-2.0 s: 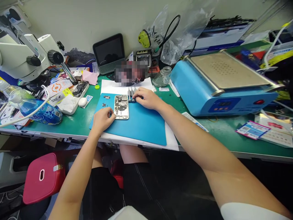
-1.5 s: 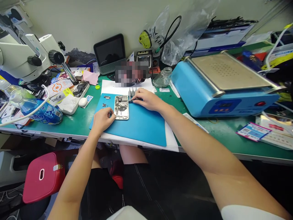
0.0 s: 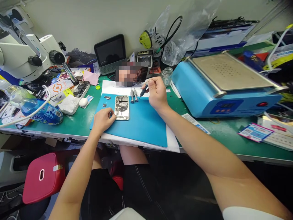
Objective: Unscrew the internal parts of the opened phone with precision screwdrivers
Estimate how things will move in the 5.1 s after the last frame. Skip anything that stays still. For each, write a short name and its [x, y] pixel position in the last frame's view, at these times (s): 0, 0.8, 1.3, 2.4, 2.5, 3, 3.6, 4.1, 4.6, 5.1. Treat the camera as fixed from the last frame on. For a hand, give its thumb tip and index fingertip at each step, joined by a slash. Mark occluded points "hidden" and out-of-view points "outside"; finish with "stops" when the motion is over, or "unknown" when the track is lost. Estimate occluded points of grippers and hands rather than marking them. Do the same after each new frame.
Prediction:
dark gray precision screwdriver: [145, 89] [144, 88] [130, 98] [124, 104] [123, 104] [123, 103] [125, 103] [126, 103] stops
right hand: [151, 80]/[146, 85] [138, 91]/[140, 75] [127, 103]/[127, 90] [121, 110]/[119, 98] [121, 110]/[119, 98] [122, 109]/[120, 97] [122, 109]/[122, 95] [123, 109]/[123, 97] [122, 110]/[121, 98] [121, 110]/[120, 99]

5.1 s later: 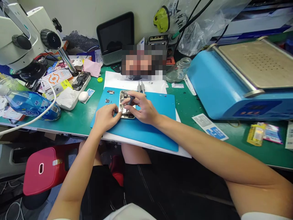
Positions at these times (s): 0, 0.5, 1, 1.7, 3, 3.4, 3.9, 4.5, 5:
left hand: [121, 112]/[117, 114] [121, 112]/[117, 114] [119, 112]/[117, 114] [119, 112]/[117, 114] [118, 112]/[117, 114] [118, 112]/[117, 114] [121, 115]/[120, 111] [122, 117]/[121, 112] [124, 120]/[122, 111]

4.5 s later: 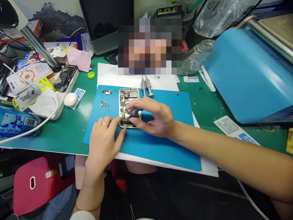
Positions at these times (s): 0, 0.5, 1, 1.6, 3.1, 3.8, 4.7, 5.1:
dark gray precision screwdriver: [135, 112] [136, 108] [141, 104] [141, 101] [138, 112] [127, 110] [123, 113] [122, 114]
left hand: [124, 127]/[122, 119] [127, 131]/[123, 119] [125, 135]/[129, 132] [130, 136]/[133, 123] [112, 129]/[113, 121] [122, 134]/[123, 125] stops
right hand: [132, 119]/[133, 105] [133, 116]/[138, 98] [135, 112]/[144, 90] [135, 109]/[142, 84] [134, 120]/[142, 100] [125, 118]/[127, 101] [120, 121]/[119, 106] [120, 121]/[116, 107]

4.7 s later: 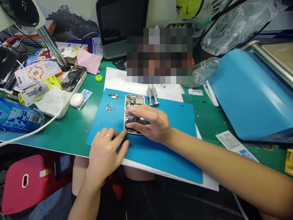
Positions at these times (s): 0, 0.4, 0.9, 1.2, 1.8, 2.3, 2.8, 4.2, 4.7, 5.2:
dark gray precision screwdriver: [132, 119] [131, 119] [131, 118] [131, 119] [131, 120] [135, 117] [134, 117] [135, 115] [136, 113] [139, 111]
right hand: [126, 126]/[131, 112] [127, 125]/[128, 112] [130, 122]/[130, 110] [129, 123]/[130, 113] [129, 125]/[130, 113] [131, 122]/[131, 109] [129, 123]/[129, 110] [128, 123]/[131, 107] [132, 118]/[137, 102] [135, 118]/[140, 98]

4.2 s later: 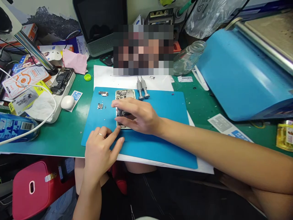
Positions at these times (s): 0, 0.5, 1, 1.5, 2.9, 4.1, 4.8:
dark gray precision screwdriver: [120, 112] [118, 111] [119, 109] [120, 106] [118, 108] [159, 87] [153, 88]
left hand: [121, 138]/[120, 127] [121, 138]/[120, 127] [117, 137]/[122, 125] [114, 134]/[117, 124] [110, 131]/[110, 123] [119, 135]/[119, 123] [118, 136]/[118, 124]
right hand: [117, 120]/[112, 105] [121, 115]/[118, 99] [123, 114]/[122, 94] [123, 113]/[123, 90] [124, 112]/[124, 91] [157, 88]/[146, 88] [147, 96]/[142, 97]

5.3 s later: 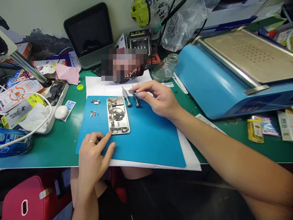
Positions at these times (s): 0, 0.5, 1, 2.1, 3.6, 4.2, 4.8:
silver-gray precision screwdriver: [134, 95] [154, 83] [148, 81] [148, 82] [116, 124] [113, 125] [112, 125]
left hand: [112, 143]/[111, 131] [112, 142]/[112, 131] [113, 143]/[112, 131] [113, 143]/[113, 132] [114, 144]/[115, 135] stops
right hand: [138, 94]/[136, 94] [163, 70]/[160, 74] [143, 86]/[143, 67] [141, 88]/[144, 69] [115, 132]/[112, 118] [115, 132]/[109, 120] [112, 132]/[107, 122]

